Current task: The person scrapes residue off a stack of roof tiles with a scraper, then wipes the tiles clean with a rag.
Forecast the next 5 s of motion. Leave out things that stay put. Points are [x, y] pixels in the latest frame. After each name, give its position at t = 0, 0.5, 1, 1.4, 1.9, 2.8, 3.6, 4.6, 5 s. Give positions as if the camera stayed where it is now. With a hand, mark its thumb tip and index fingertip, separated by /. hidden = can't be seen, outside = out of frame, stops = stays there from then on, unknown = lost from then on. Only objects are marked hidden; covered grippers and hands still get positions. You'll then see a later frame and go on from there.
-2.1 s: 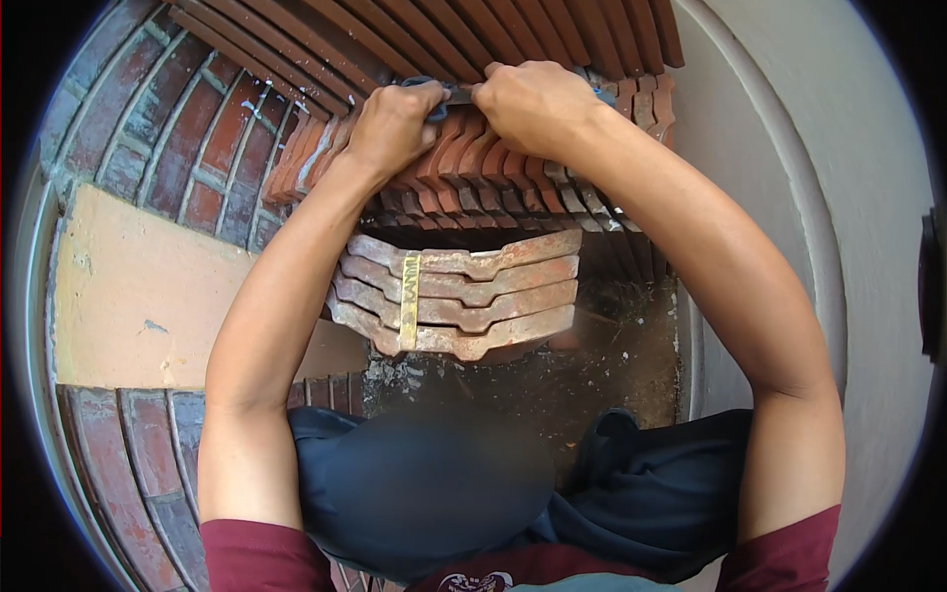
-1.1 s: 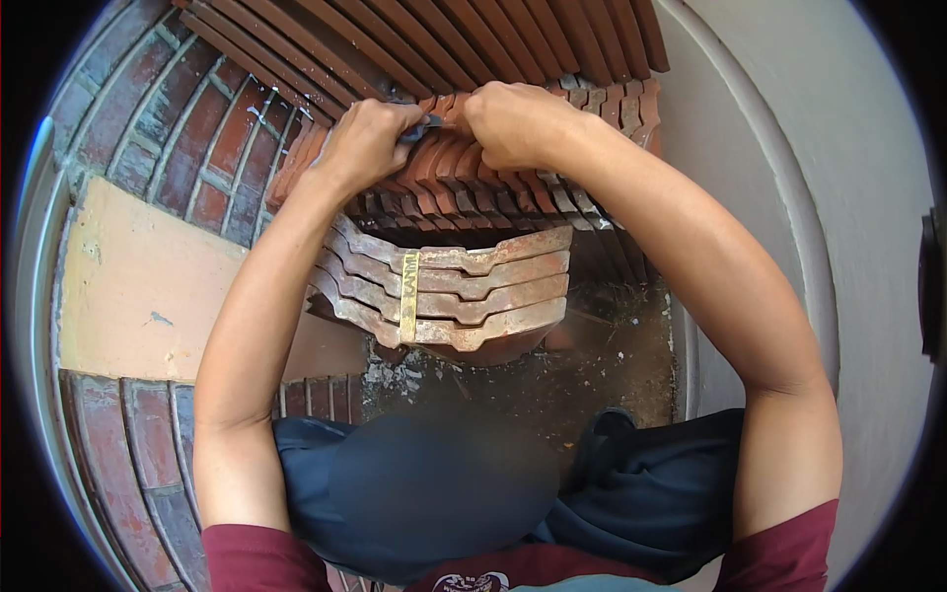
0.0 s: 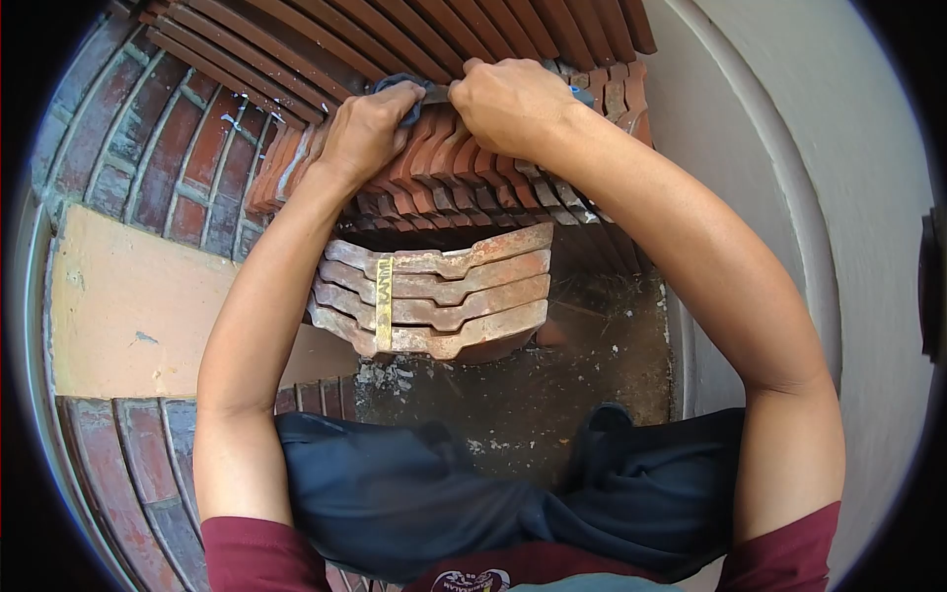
metal scraper with blue handle: [442, 93] [429, 116] [445, 93] [441, 99] [430, 97] [429, 100] [490, 74] [440, 114] [469, 96]
dark blue and red rag: [402, 96] [386, 127] [395, 103] [391, 103] [398, 108] [389, 103] [399, 102] [376, 113] [397, 112]
left hand: [400, 117]/[417, 92] [395, 133]/[399, 118] [395, 119]/[407, 91] [389, 117]/[399, 82] [395, 117]/[408, 94] [385, 128]/[407, 100] [406, 104]/[413, 85] [384, 115]/[385, 91] [409, 110]/[412, 95]
right hand: [478, 112]/[474, 106] [485, 134]/[468, 124] [491, 104]/[473, 87] [487, 106]/[463, 87] [472, 109]/[470, 107] [465, 109]/[469, 110] [530, 82]/[517, 72] [479, 103]/[454, 101] [523, 97]/[489, 90]

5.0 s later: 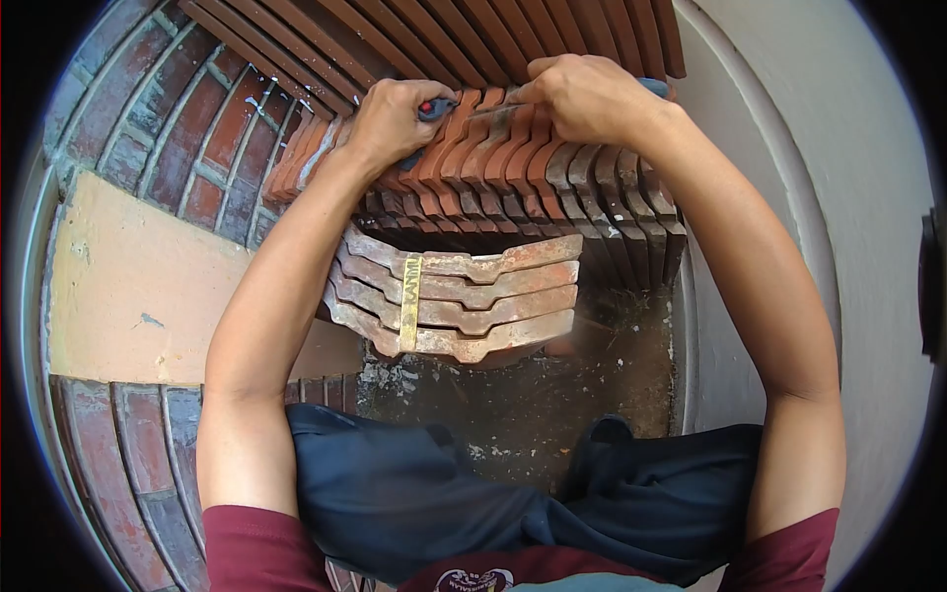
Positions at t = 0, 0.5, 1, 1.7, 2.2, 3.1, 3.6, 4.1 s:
metal scraper with blue handle: [506, 104] [541, 87] [489, 117] [457, 99] [454, 102] [464, 96] stops
dark blue and red rag: [431, 112] [437, 134] [412, 117] [419, 127] [414, 116] stops
left hand: [443, 112]/[447, 96] [431, 137]/[445, 124] [420, 115]/[418, 107] [437, 115]/[434, 104] [423, 130]/[432, 109] [434, 122]/[441, 105] [444, 115]/[440, 108] [443, 114]/[441, 108]
right hand: [559, 110]/[526, 99] [554, 95]/[545, 79] [513, 120]/[497, 103] [487, 110]/[477, 93] [482, 118]/[491, 113] [491, 101]/[486, 92] [488, 99]/[481, 84] [489, 101]/[490, 93]

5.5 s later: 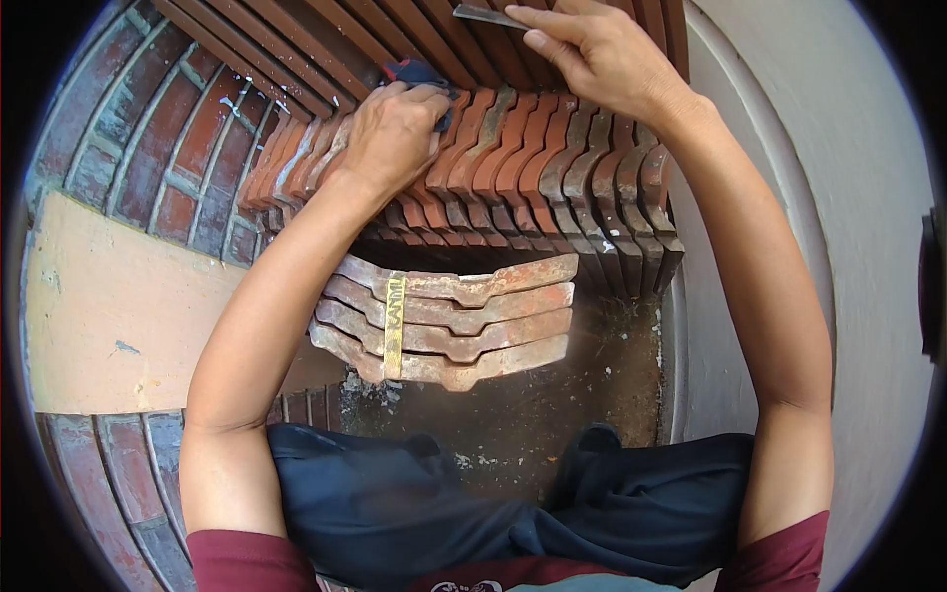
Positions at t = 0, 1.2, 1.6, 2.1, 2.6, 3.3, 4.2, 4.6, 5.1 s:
metal scraper with blue handle: [500, 18] [462, 101] [451, 98] [455, 115] [450, 98] [442, 108] [521, 65] [484, 28] [516, 17]
dark blue and red rag: [420, 83] [398, 98] [397, 94] [394, 100] [392, 92] [379, 93] [423, 122] [270, 6] [313, 47]
left hand: [425, 121]/[442, 98] [409, 115]/[413, 98] [410, 128]/[426, 93] [406, 136]/[430, 107] [404, 119]/[429, 94] [393, 125]/[410, 113] [408, 126]/[416, 111] outside [407, 35]/[298, 8]
right hand: [536, 41]/[521, 14] [488, 113]/[484, 92] [479, 111]/[482, 110] [488, 118]/[489, 118] [485, 109]/[483, 101] [477, 122]/[483, 129] [542, 84]/[544, 54] [511, 54]/[510, 22] [540, 49]/[533, 18]

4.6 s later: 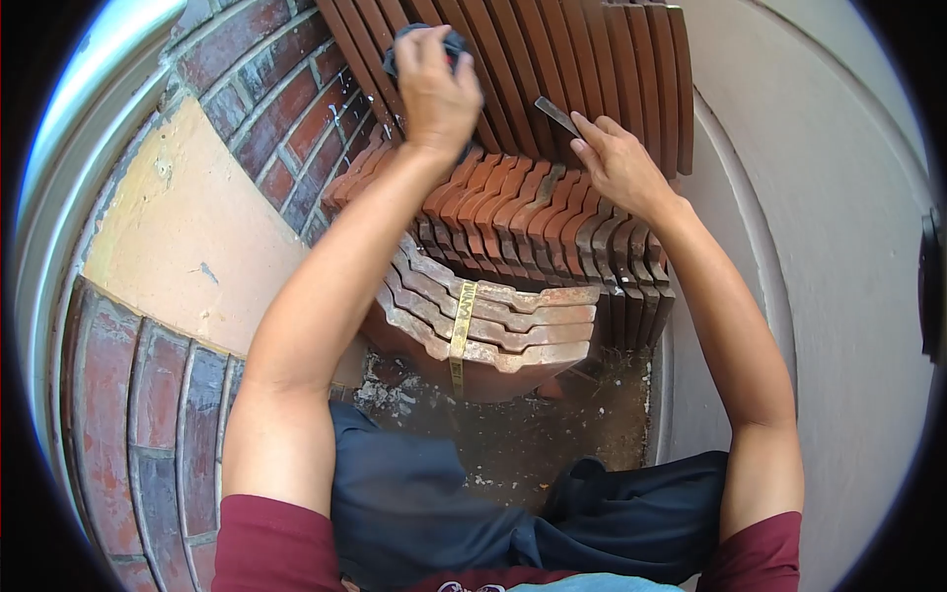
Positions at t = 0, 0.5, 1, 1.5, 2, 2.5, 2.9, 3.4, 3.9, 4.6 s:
metal scraper with blue handle: [562, 118] [585, 116] [565, 125] [521, 139] [502, 155] [472, 113] [474, 120] [469, 111] [453, 73] [451, 61]
dark blue and red rag: [428, 53] [444, 96] [472, 149] [480, 150] [476, 150] [448, 150] [443, 151] [436, 148] [411, 120] [405, 99]
left hand: [470, 56]/[447, 27] [512, 111]/[441, 62] [508, 165]/[458, 114] [485, 159]/[448, 121] [475, 146]/[450, 124] [489, 120]/[471, 120] [485, 124]/[474, 125] [479, 113]/[478, 129] [463, 78]/[469, 96] [467, 59]/[461, 71]
right hand: [577, 142]/[578, 117] [597, 141]/[594, 118] [571, 143]/[579, 151] [532, 149]/[541, 157] [511, 174]/[509, 169] [493, 151]/[496, 148] [480, 156]/[487, 151] [474, 145]/[482, 145] [463, 116]/[471, 115] [453, 98]/[464, 98]

